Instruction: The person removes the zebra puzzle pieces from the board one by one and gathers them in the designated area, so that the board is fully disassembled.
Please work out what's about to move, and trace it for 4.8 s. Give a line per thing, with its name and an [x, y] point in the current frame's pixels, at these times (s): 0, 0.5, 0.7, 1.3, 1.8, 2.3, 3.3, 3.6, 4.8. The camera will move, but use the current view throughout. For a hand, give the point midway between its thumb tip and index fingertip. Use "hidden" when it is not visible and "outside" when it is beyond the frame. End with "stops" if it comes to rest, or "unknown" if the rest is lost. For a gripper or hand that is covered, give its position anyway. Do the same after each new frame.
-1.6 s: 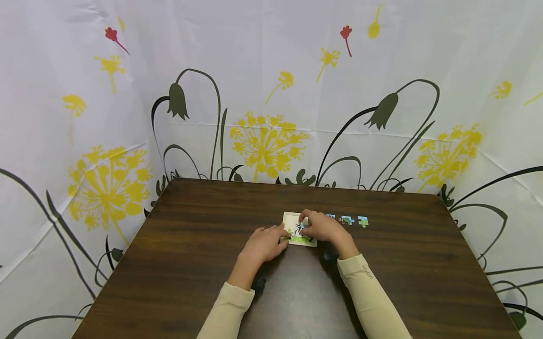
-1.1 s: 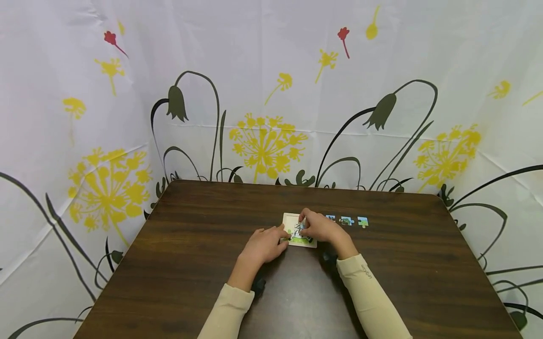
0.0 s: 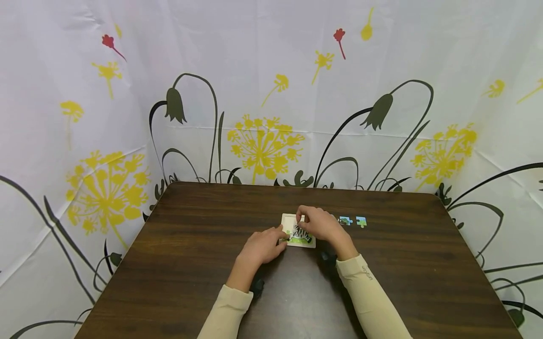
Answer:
black-and-white zebra body puzzle piece: [300, 229] [299, 230] [300, 230] [328, 220] [346, 232] stops
right hand: [287, 222] [288, 224] [290, 222] [319, 213] [335, 223] [340, 223] [345, 220] [339, 217] [299, 231]

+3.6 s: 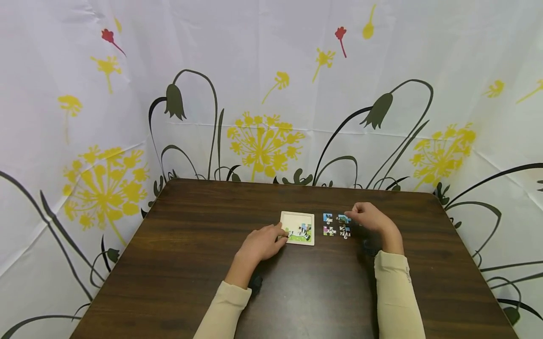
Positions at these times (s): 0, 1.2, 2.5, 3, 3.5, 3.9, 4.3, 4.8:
blue and green edge puzzle piece: [306, 228] [305, 227] [306, 228] [305, 224] [313, 224] [337, 222] [355, 226] [363, 234]
right hand: [338, 215] [298, 229] [298, 230] [296, 224] [308, 223] [329, 217] [349, 224] [358, 231]

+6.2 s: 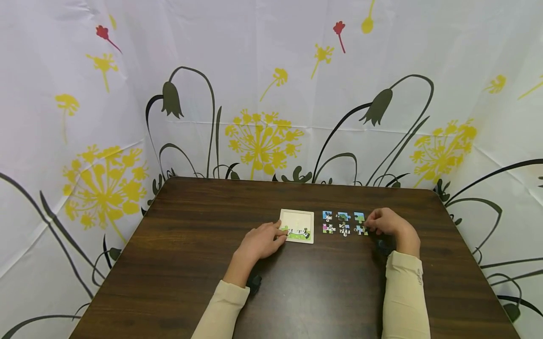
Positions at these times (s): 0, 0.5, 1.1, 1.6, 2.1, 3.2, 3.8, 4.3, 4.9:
green grass corner puzzle piece: [286, 233] [286, 233] [286, 233] [285, 231] [285, 232] [284, 233] [283, 235] [294, 229] [324, 235]
right hand: [356, 224] [348, 217] [294, 222] [275, 230] [276, 230] [277, 227] [276, 228] [288, 221] [316, 227]

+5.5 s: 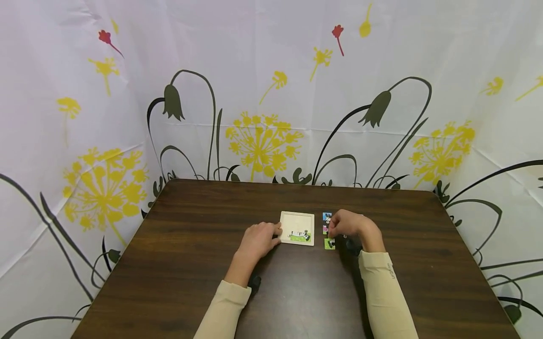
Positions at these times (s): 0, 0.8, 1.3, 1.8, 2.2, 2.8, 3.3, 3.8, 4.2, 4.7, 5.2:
right hand: [319, 234] [321, 234] [321, 237] [318, 226] [299, 229] [289, 235] [289, 235] [289, 234] [289, 231] [289, 229] [301, 227]

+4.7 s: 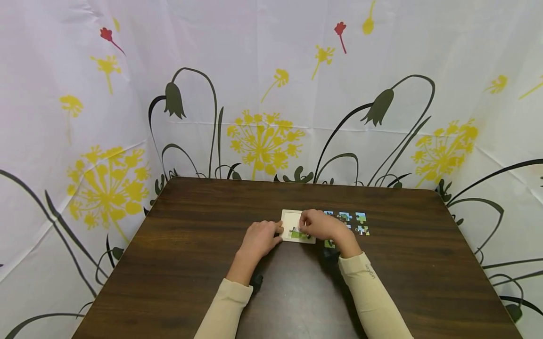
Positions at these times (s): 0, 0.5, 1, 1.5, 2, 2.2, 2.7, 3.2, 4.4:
edge puzzle piece with zebra legs on grass: [297, 234] [307, 232] [334, 235] [348, 242] [346, 243] stops
right hand: [290, 228] [302, 225] [328, 229] [340, 236] [340, 237] [341, 236] [342, 236] [323, 227] [297, 232]

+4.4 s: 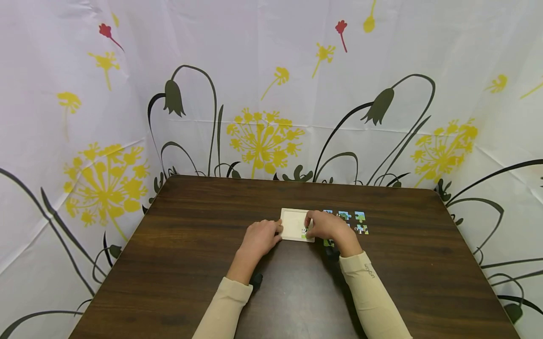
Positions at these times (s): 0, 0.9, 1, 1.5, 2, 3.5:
green corner puzzle piece with dark markings: [307, 234] [307, 234] [306, 234] [309, 231] [332, 233] [363, 244]
right hand: [296, 231] [297, 227] [297, 229] [301, 226] [321, 231] [352, 232]

